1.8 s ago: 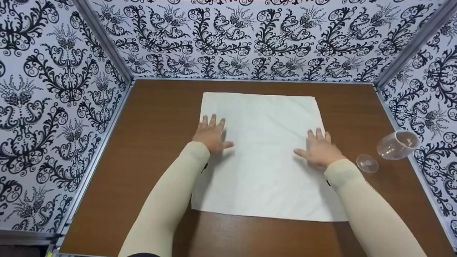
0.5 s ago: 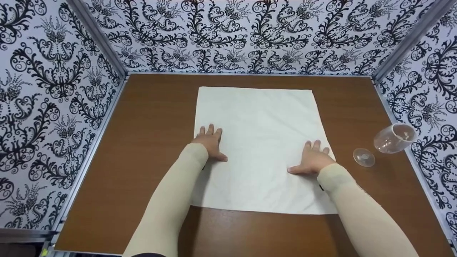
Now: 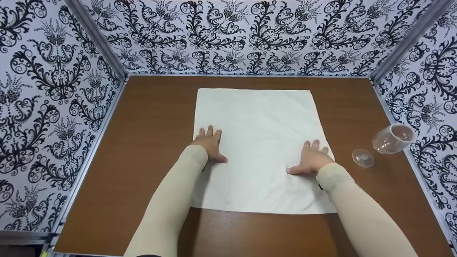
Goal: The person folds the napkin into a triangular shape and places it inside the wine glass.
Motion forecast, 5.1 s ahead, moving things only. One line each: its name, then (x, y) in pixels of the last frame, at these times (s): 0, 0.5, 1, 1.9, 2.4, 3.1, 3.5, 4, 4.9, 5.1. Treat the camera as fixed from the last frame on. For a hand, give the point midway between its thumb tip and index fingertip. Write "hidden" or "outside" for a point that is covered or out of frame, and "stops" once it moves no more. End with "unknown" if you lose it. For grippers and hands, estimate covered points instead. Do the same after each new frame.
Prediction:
white cloth napkin: (260, 145) (260, 144) (259, 145) (261, 141) (261, 140) (262, 137) stops

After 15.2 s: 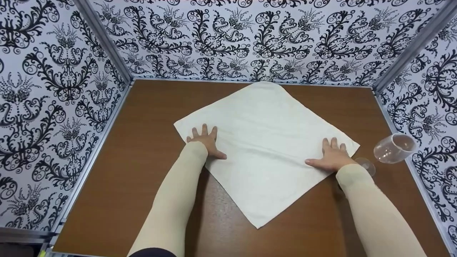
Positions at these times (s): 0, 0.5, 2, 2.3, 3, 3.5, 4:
right hand: (317, 151) (317, 152) (297, 158) (288, 165) (283, 179) stops

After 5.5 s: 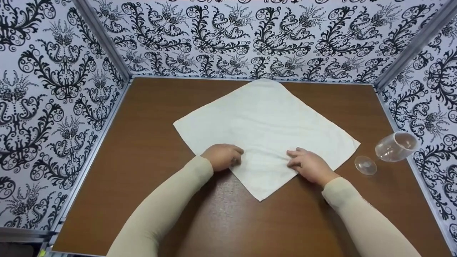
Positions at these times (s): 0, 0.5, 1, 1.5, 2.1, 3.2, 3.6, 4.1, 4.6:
left hand: (239, 164) (239, 171) (240, 167) (240, 160) (239, 157) (244, 153) (242, 150) (242, 152) (250, 149)
right hand: (291, 169) (290, 174) (291, 172) (291, 162) (288, 165) (286, 152) (283, 152) (283, 154) (279, 153)

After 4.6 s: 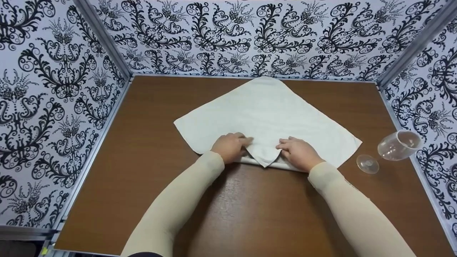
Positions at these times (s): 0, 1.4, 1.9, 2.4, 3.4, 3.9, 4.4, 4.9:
left hand: (251, 148) (254, 144) (257, 141) stops
right hand: (280, 151) (277, 143) stops

